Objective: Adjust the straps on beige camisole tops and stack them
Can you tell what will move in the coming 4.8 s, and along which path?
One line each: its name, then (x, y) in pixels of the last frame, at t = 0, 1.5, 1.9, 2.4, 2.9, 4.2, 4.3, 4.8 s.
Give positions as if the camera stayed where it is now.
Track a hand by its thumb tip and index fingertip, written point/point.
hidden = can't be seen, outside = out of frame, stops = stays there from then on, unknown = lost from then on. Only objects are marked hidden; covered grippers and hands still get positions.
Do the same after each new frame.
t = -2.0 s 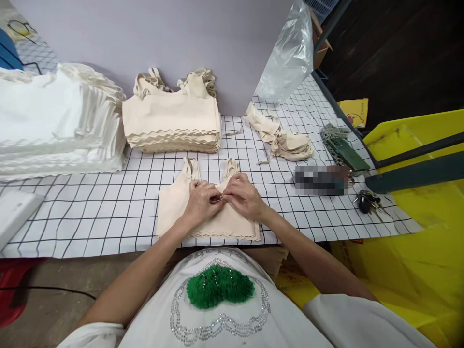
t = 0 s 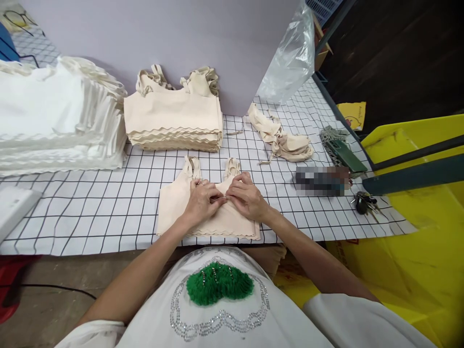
small stack of beige camisoles: (210, 215) (212, 212) (212, 220) (214, 229) (162, 10) (181, 100) stops
beige camisole top: (276, 134) (276, 134) (276, 134) (276, 134) hidden (277, 138) (286, 138) (246, 196)
left hand: (226, 196)/(221, 202) (169, 199)/(159, 201) (178, 200)/(166, 202) (178, 193)/(178, 196) (102, 23)/(108, 38) (163, 142)/(157, 115) (187, 145)/(188, 130) (243, 183)/(238, 181)
right hand: (228, 194)/(226, 200) (253, 202)/(262, 200) (237, 215)/(246, 204) (237, 201)/(242, 199) unknown

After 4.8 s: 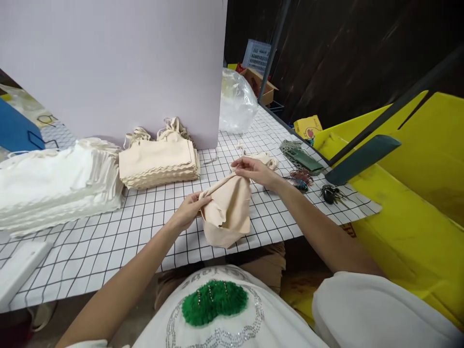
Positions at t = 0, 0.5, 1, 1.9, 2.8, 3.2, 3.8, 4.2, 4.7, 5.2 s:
beige camisole top: (227, 210) (218, 214) (207, 210) (198, 201) (192, 177) (193, 152) (205, 223) (206, 226) stops
left hand: (214, 198)/(213, 197) (210, 232)/(214, 224) (180, 199)/(180, 200) (180, 181)/(174, 185) (93, 170)/(95, 176) (141, 145)/(129, 138) (162, 238)/(173, 239) (176, 200)/(172, 203) (181, 196)/(179, 195) (179, 195)/(178, 189)
right hand: (236, 172)/(234, 169) (222, 224)/(230, 225) (232, 183)/(240, 187) (190, 183)/(194, 184) (245, 159)/(252, 156) (234, 130)/(248, 130) (237, 234)/(233, 231) (205, 214)/(205, 217) (175, 196)/(184, 197) (173, 195)/(181, 197)

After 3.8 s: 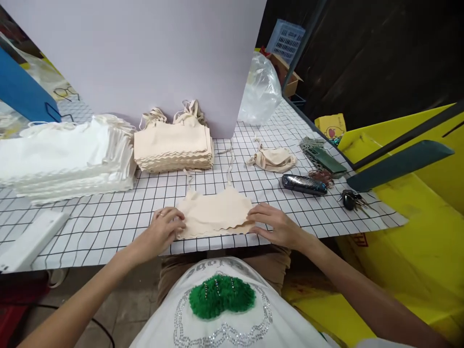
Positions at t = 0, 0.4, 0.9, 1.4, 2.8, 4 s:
left hand: (174, 222)/(184, 225) (188, 187)/(183, 189) (193, 184)/(190, 182) (191, 182)/(191, 176) (200, 188)/(197, 188) (205, 204)/(205, 207)
right hand: (249, 229)/(245, 225) (219, 204)/(218, 208) (188, 182)/(196, 184) (186, 181)/(194, 185) (200, 185)/(191, 180) (205, 198)/(206, 201)

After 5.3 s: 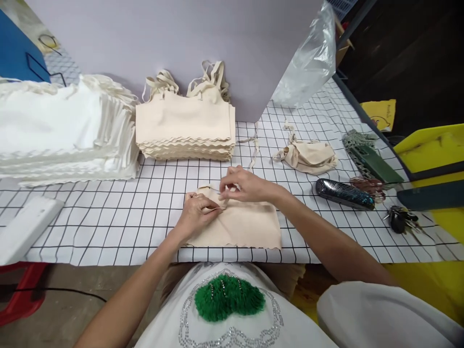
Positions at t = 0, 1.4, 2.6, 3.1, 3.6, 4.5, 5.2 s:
beige camisole top: (309, 157) (310, 160) (260, 184) (233, 182) (245, 196) (235, 187) (265, 156)
left hand: (221, 210)/(219, 212) (253, 201)/(253, 190) (218, 180)/(215, 179) (222, 193)/(230, 182) (251, 161)/(238, 161) (240, 156)/(224, 159) (174, 86)/(169, 106)
right hand: (219, 196)/(224, 198) (315, 146)/(318, 154) (307, 136)/(301, 130) (239, 185)/(235, 179) (240, 176)/(235, 168) (252, 178)/(258, 171) (399, 104)/(355, 121)

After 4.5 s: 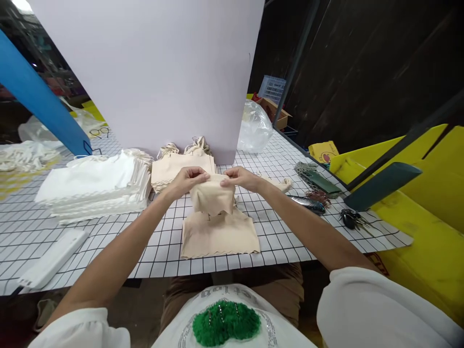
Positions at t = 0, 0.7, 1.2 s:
beige camisole top: (213, 195) (218, 172) (215, 156)
left hand: (212, 176)/(206, 181) (183, 153)/(180, 158) (186, 151)/(180, 145)
right hand: (220, 187)/(226, 187) (250, 151)/(253, 157) (246, 149)/(250, 144)

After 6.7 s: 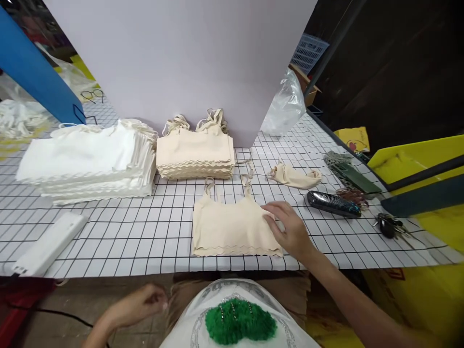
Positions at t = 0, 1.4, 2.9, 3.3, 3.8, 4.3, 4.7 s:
right hand: (266, 216)/(258, 208) (220, 222)/(213, 222) (207, 238)/(216, 237) (216, 196)/(219, 200) (215, 198)/(212, 199) (229, 199)/(229, 203) (232, 203)/(232, 208)

